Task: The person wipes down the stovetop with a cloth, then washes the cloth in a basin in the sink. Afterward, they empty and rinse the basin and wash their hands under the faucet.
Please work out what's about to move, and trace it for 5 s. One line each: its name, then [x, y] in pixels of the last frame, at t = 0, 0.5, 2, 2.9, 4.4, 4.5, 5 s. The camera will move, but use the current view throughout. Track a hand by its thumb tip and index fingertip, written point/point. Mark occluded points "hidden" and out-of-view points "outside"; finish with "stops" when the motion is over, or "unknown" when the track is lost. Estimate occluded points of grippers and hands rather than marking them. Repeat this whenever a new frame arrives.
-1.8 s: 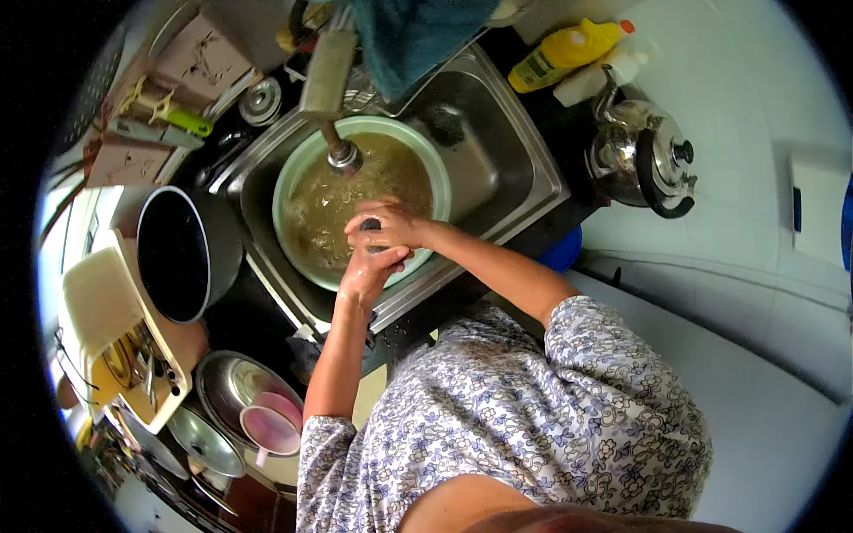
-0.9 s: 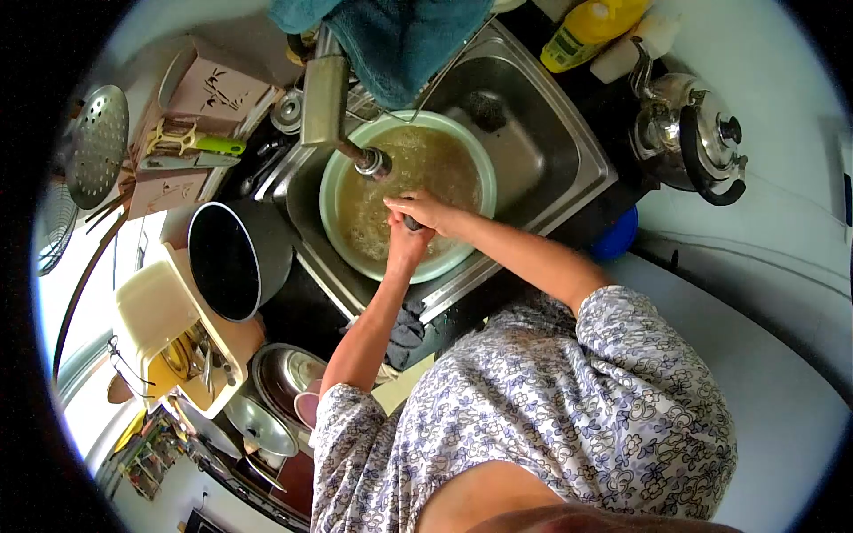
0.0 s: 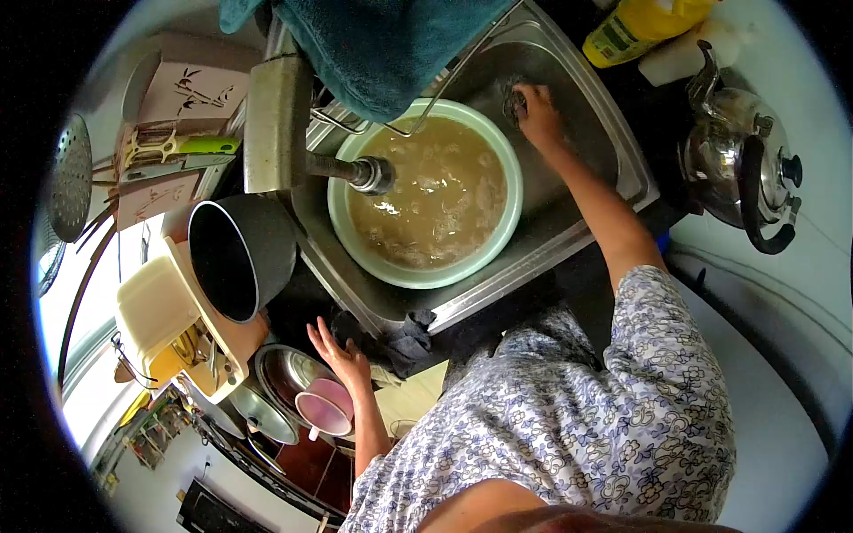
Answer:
light green plastic basin: [425, 193] [425, 193] [432, 204] [427, 209] [361, 256] stops
steel wool scrubber: [514, 103] [496, 107] [552, 148] [545, 149] [452, 254] stops
left hand: [347, 345]/[327, 316] [361, 319]/[332, 304] [377, 279]/[387, 277] [356, 266]/[367, 263] [295, 191]/[296, 208] [300, 183]/[300, 199] [296, 189]/[299, 206]
right hand: [522, 107]/[520, 87] [507, 114]/[498, 96] [559, 138]/[543, 133] [557, 141]/[541, 138] [446, 248]/[435, 242] [440, 248]/[428, 248] [451, 251]/[441, 241]

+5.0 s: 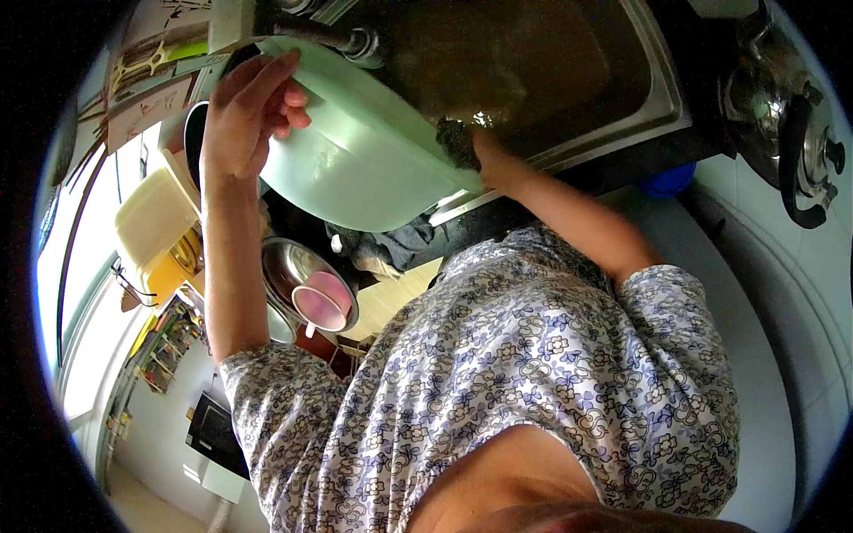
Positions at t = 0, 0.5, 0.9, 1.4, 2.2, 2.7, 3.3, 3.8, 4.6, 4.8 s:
light green plastic basin: [365, 140] [398, 137] [390, 137] [382, 122] [430, 95] [403, 110] [379, 155] [375, 156] [415, 100] [419, 108]
steel wool scrubber: [457, 141] [516, 72] [515, 72] [577, 39] [534, 88] [517, 61] [498, 112] [459, 144] [573, 72] [577, 62]
left hand: [286, 59]/[289, 78] [316, 191]/[322, 183] [314, 195]/[323, 189] [328, 197]/[337, 193] [348, 120]/[360, 118] [349, 198]/[356, 189] [309, 202]/[318, 195] [312, 81]/[326, 97] [360, 179]/[361, 173] [375, 197]/[374, 188]
right hand: [461, 137]/[451, 126] [524, 55]/[505, 64] [523, 58]/[503, 61] [591, 35]/[574, 31] [533, 79]/[546, 76] [518, 68]/[539, 43] [496, 106]/[507, 95] [437, 149]/[447, 139] [592, 72]/[571, 59] [594, 57]/[576, 41]

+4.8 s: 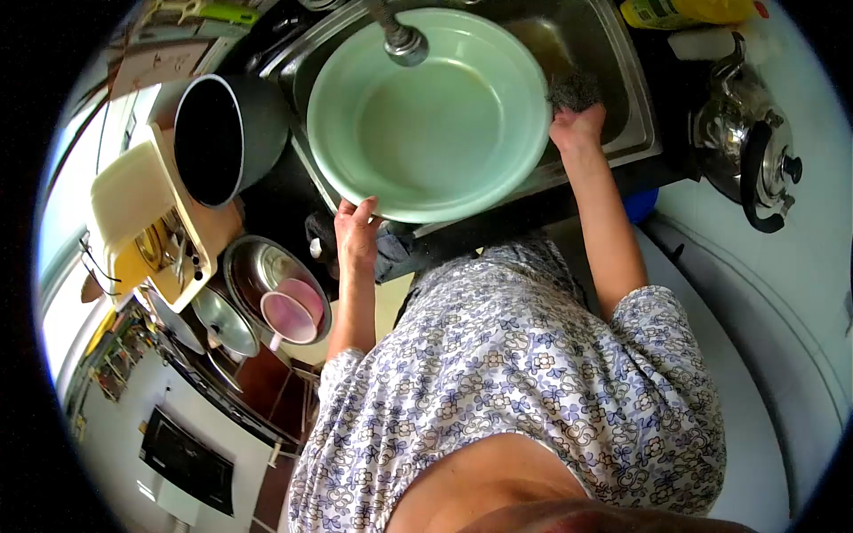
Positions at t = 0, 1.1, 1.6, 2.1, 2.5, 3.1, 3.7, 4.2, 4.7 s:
light green plastic basin: [428, 115] [423, 118] [425, 118] [428, 118] [421, 120] [426, 119] [420, 124] [435, 119] [429, 96]
steel wool scrubber: [573, 91] [593, 65] outside hidden hidden hidden hidden hidden hidden
left hand: [372, 198]/[370, 189] [392, 207]/[388, 198] [391, 209]/[388, 201] [388, 203]/[388, 198] [391, 204]/[391, 197] [397, 195]/[397, 188] [397, 197]/[397, 190] [376, 193]/[380, 188] [386, 189]/[384, 179]
right hand: [590, 87]/[574, 72] [608, 66]/[580, 50] outside outside outside [431, 8]/[383, 13] [396, 5]/[374, 13] [541, 65]/[556, 51] [552, 69]/[569, 50]

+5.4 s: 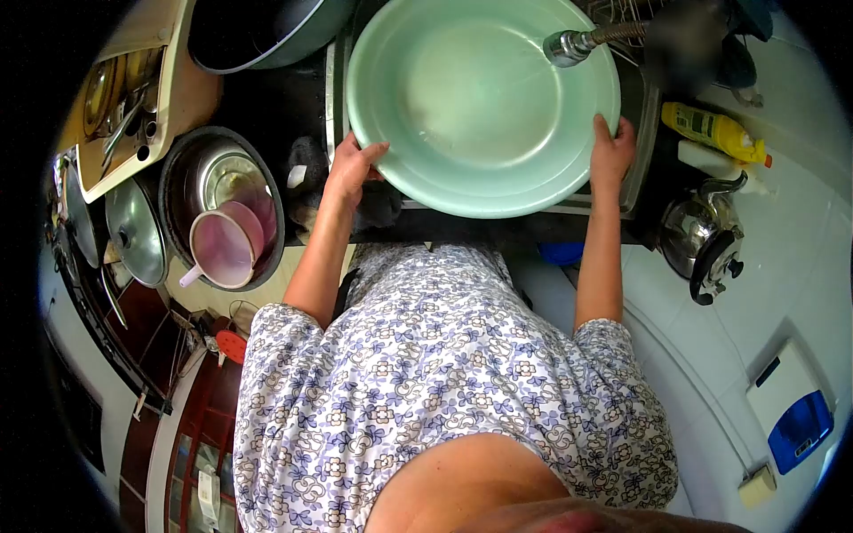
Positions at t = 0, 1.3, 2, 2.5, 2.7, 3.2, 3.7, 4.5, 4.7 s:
light green plastic basin: [484, 96] [491, 97] [482, 93] [458, 94] [458, 94] [453, 93] [450, 97] [468, 100] [474, 102]
left hand: [385, 144]/[382, 134] [398, 158]/[402, 150] [402, 167]/[407, 164] [395, 173]/[400, 170] [393, 172]/[399, 170] [392, 170]/[396, 170] [389, 168]/[392, 165] [399, 166]/[402, 166] [406, 166]/[407, 166]
right hand: [601, 116]/[610, 116] [538, 89]/[563, 62] [431, 75]/[435, 46] [433, 60]/[454, 35] [411, 114]/[400, 86] [399, 122]/[391, 100] [499, 98]/[503, 103] [423, 109]/[421, 130] [433, 81]/[407, 98]

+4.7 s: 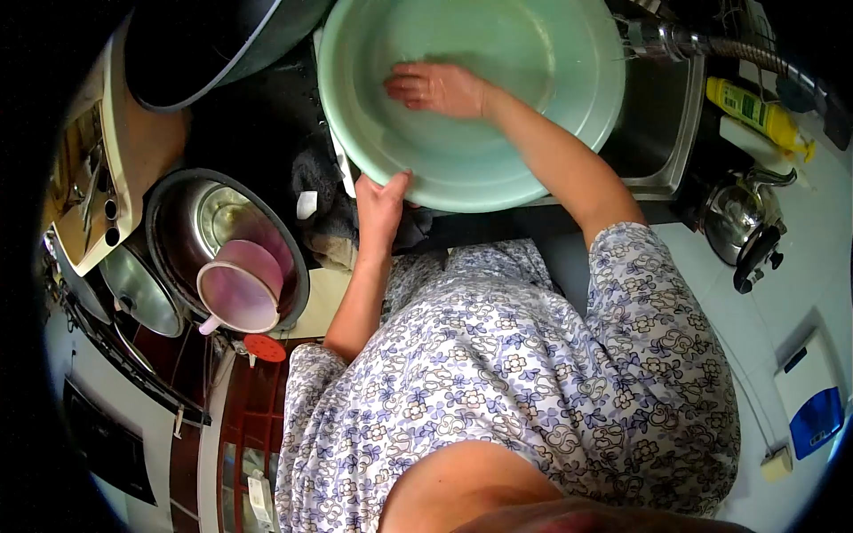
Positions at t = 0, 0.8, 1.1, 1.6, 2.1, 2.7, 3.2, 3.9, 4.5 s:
light green plastic basin: [472, 83] [485, 77] [487, 78] [497, 81] [495, 82] [482, 71] [482, 72] [483, 71] [491, 74]
left hand: [402, 168]/[405, 166] [419, 169]/[422, 167] [418, 171]/[420, 169] [429, 166]/[430, 168] [411, 159]/[408, 148] [414, 154]/[408, 149] [419, 152]/[412, 147] [425, 155]/[418, 150] [422, 159]/[415, 156]
right hand: [421, 63]/[396, 86] [471, 116]/[463, 128] [523, 24]/[533, 10] [409, 149]/[408, 125] [490, 181]/[493, 148] [498, 149]/[505, 114] outside [410, 62]/[409, 62] [404, 99]/[409, 113]

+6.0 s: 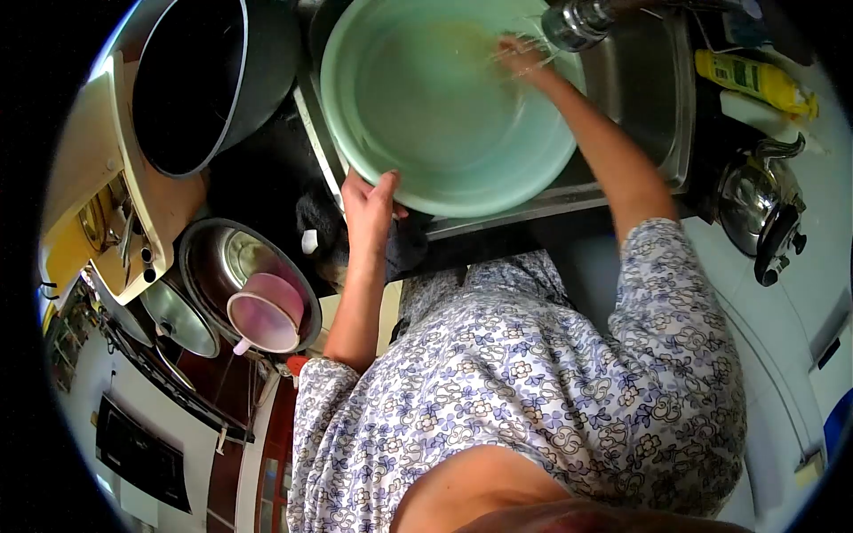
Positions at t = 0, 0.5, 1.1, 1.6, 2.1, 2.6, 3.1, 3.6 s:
light green plastic basin: [453, 92] [458, 84] [486, 110] [481, 104] [428, 85] [456, 60] [485, 130] [454, 115]
left hand: [391, 170]/[386, 162] [381, 164]/[378, 150] [379, 181]/[383, 172] [387, 124]/[363, 111] [343, 177]/[331, 154] [401, 131]/[397, 115] [391, 162]/[385, 149] [373, 40]/[359, 25]
right hand: [490, 56]/[484, 48] [545, 61]/[544, 50] [620, 83]/[637, 70] [595, 109]/[588, 107] [581, 65]/[563, 57] [621, 70]/[620, 50] [624, 122]/[626, 96] [566, 149]/[555, 140]

